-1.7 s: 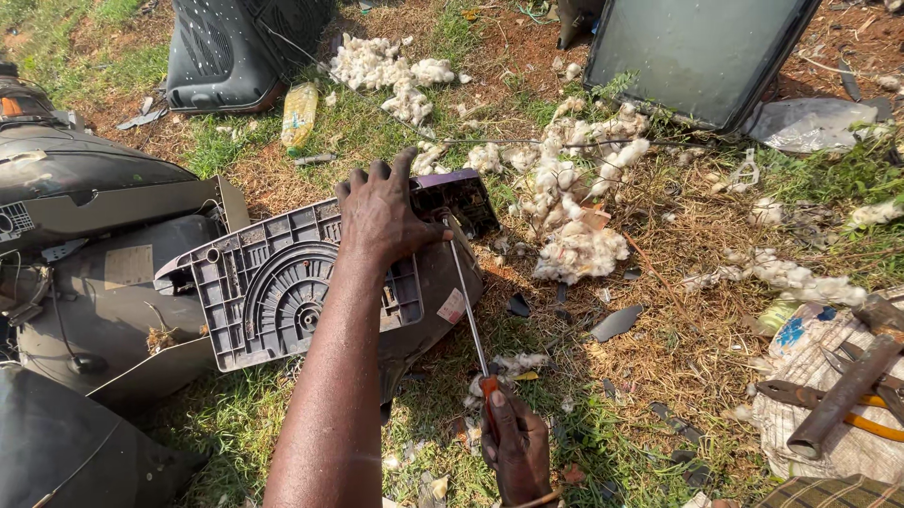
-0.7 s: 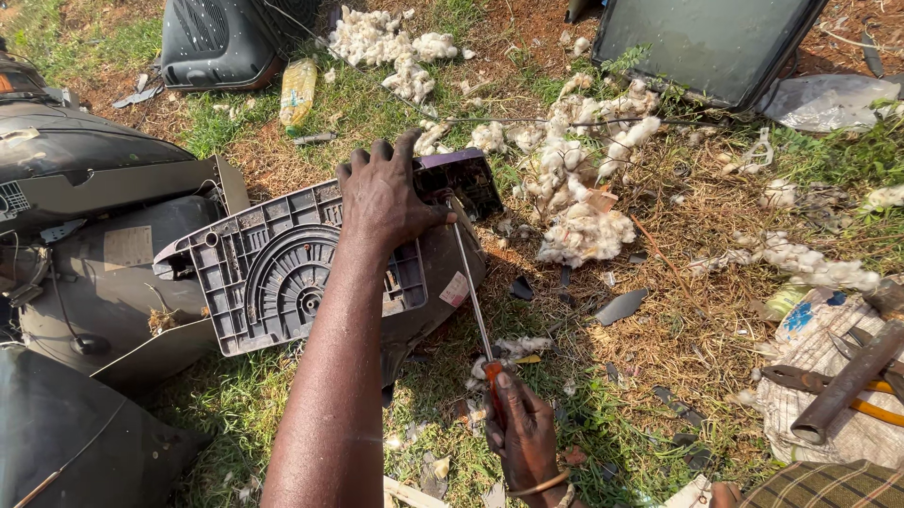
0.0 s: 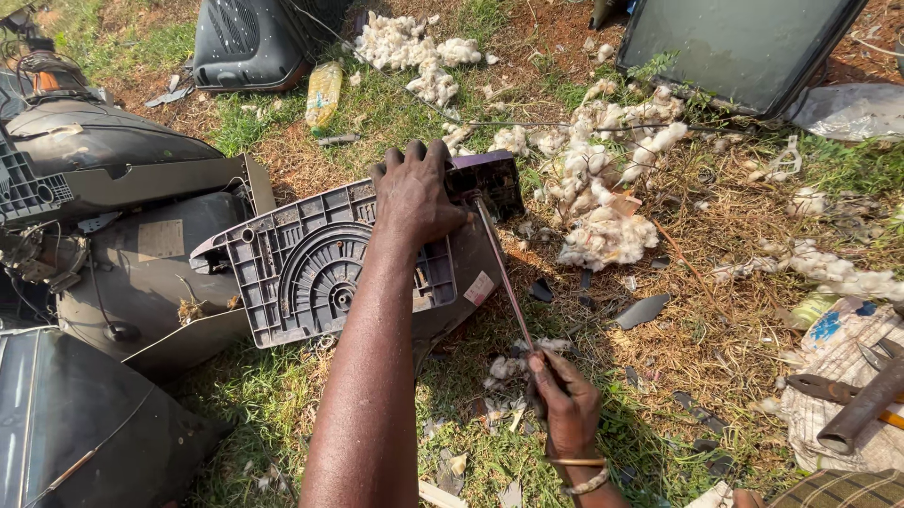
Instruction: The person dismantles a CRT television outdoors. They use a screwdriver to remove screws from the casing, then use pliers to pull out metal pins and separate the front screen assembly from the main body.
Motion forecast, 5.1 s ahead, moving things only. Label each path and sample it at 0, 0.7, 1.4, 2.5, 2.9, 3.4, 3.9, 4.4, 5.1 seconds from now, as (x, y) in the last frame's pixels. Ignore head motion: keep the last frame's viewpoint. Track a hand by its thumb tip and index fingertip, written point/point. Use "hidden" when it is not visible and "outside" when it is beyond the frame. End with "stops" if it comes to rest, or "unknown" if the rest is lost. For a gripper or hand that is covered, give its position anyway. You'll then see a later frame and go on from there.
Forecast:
long screwdriver with orange-red handle: (518, 317) (513, 315) (526, 322) (516, 339) (523, 338) (515, 336) (518, 343) (516, 339) (524, 336)
right hand: (546, 359)/(532, 358) (521, 352)/(518, 339) (553, 369)/(540, 364) (550, 371)/(512, 375) (560, 377)/(531, 372) (546, 379)/(511, 380) (545, 377)/(512, 376) (548, 378)/(516, 377) (556, 379)/(538, 366)

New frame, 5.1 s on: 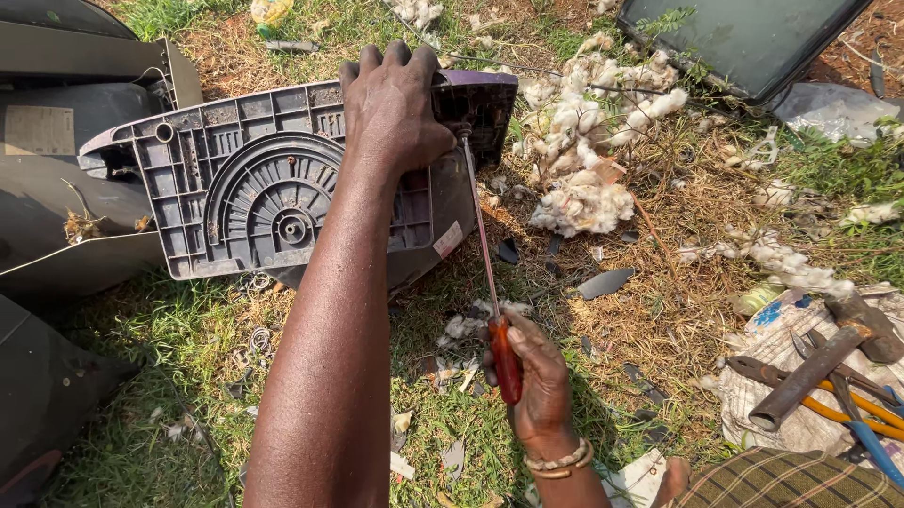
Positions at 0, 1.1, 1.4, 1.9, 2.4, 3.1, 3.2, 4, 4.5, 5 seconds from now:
long screwdriver with orange-red handle: (490, 282) (483, 272) (489, 280) (478, 286) (489, 283) (479, 296) (485, 289) (484, 306) (501, 300) (542, 326)
black and purple TV front frame with ribbed base: (294, 179) (294, 179) (294, 179) (294, 179) (294, 179) (294, 179) (294, 179) (294, 179) (294, 179) (302, 208)
left hand: (433, 141)/(428, 65) (429, 143)/(427, 65) (428, 138)/(430, 74) (424, 128)/(427, 80) (422, 127)/(423, 70) (428, 145)/(428, 90) (426, 132)/(430, 83) (418, 134)/(433, 64) (427, 150)/(435, 87) (461, 130)/(472, 128)
right hand: (519, 326)/(501, 313) (479, 320)/(476, 311) (523, 328)/(490, 328) (494, 331)/(473, 330) (498, 331)/(491, 317) (509, 336)/(466, 340) (496, 334)/(484, 329) (491, 342)/(489, 324) (494, 357)/(506, 341) (535, 375)/(545, 352)

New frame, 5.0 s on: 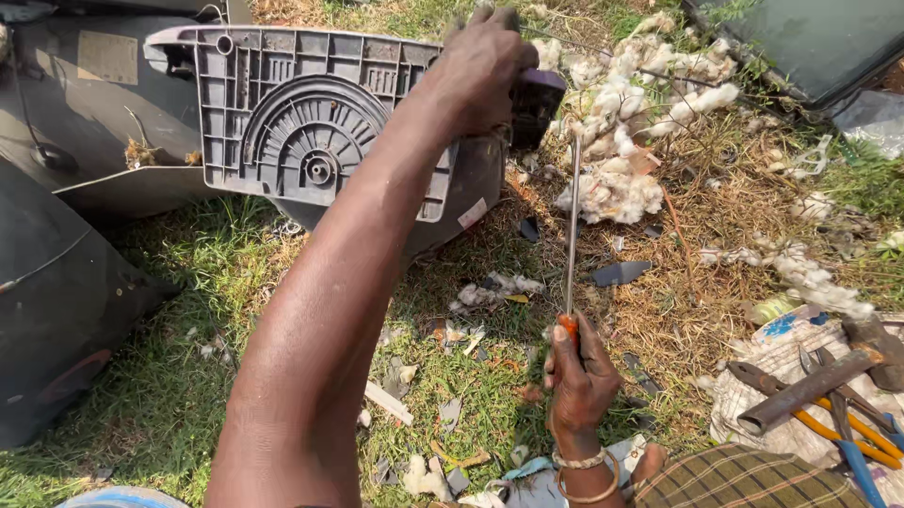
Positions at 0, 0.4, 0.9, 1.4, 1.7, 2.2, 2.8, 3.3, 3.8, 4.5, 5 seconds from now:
long screwdriver with orange-red handle: (571, 275) (557, 271) (550, 268) (621, 246) (638, 296) (596, 413) stops
black and purple TV front frame with ribbed base: (336, 120) (341, 108) (363, 100) (343, 101) (351, 216) (344, 397) (328, 501) (273, 453) hidden hidden hidden
small grey CRT tube: (445, 205) (445, 205) (445, 205) (445, 205) (445, 205) (445, 205) (445, 205) (445, 205) (445, 205) (445, 205) (375, 219)
left hand: (509, 53)/(522, 51) (509, 68)/(528, 47) (473, 69)/(498, 36) (480, 116)/(503, 74) (455, 293)/(481, 261) (311, 416)/(329, 387) (349, 465)/(367, 430) outside outside outside (356, 319)/(333, 294)
right hand: (556, 323)/(568, 302) (565, 329)/(562, 309) (555, 326)/(555, 303) (591, 317)/(588, 298) (625, 315)/(641, 308) (555, 262)/(554, 258) outside outside/(546, 459) (895, 323)/(728, 273) (511, 244)/(545, 193) (440, 227)/(472, 190)

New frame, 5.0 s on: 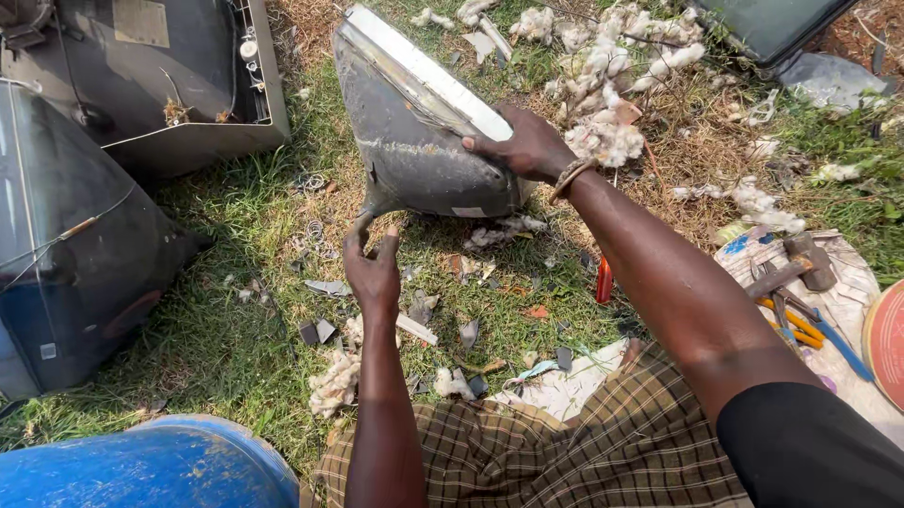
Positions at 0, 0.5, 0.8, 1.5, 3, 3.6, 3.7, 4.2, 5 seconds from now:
small grey CRT tube: (421, 124) (435, 123) (465, 129) outside hidden hidden hidden hidden hidden
left hand: (395, 234)/(372, 217) (423, 110)/(333, 64) (493, 131)/(418, 63) (325, 354)/(252, 334) outside outside outside outside outside
right hand: (470, 142)/(491, 121) (459, 241)/(496, 187) (468, 296)/(502, 258) (462, 11)/outside (511, 362)/(501, 358) outside outside outside outside

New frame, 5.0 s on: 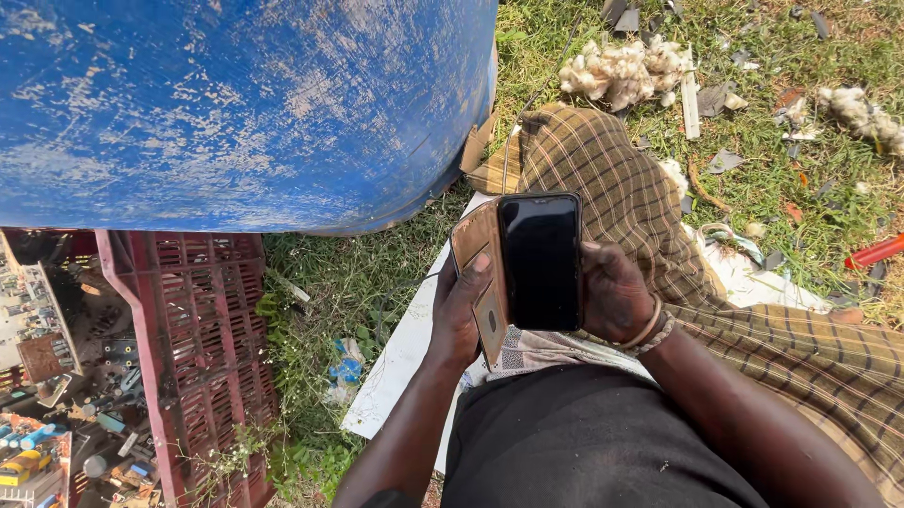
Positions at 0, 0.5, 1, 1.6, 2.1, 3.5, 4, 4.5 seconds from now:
smartphone in black flip case: (534, 265) (541, 268) (539, 269) (512, 275) (455, 311) hidden hidden hidden
left hand: (483, 262)/(491, 231) (481, 270)/(494, 243) (475, 271)/(489, 244) (471, 274)/(455, 210) (449, 286)/(420, 255) outside (745, 18)/(730, 10) outside
right hand: (591, 243)/(548, 245) (601, 247)/(560, 255) (595, 249)/(550, 254) (576, 231)/(501, 251) (499, 340)/(487, 289) (801, 12)/(802, 7) outside outside

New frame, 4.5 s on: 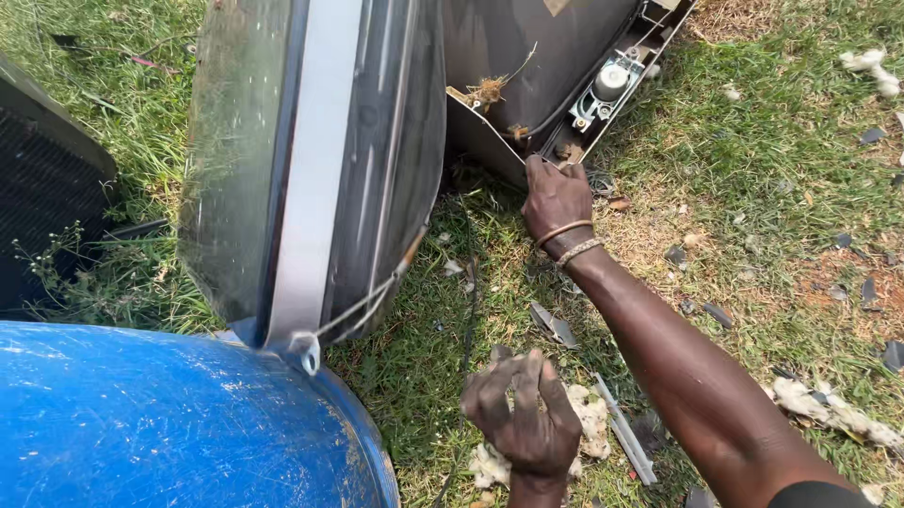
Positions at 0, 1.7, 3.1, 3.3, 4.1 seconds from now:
large dark CRT tube with metal band: (318, 155) (165, 167) (181, 152) (119, 152) (119, 152)
open CRT television in grey casing with speaker: (558, 63) (516, 127) (486, 151) (492, 140) (520, 205)
left hand: (547, 355)/(536, 341) (146, 91)/(110, 87) (257, 90)/(218, 69) (374, 78)/(335, 43) (492, 380)/(499, 377)
right hand: (541, 173)/(534, 168) (541, 267)/(544, 217) (539, 266)/(552, 239) (531, 258)/(541, 228) (588, 361)/(609, 344)

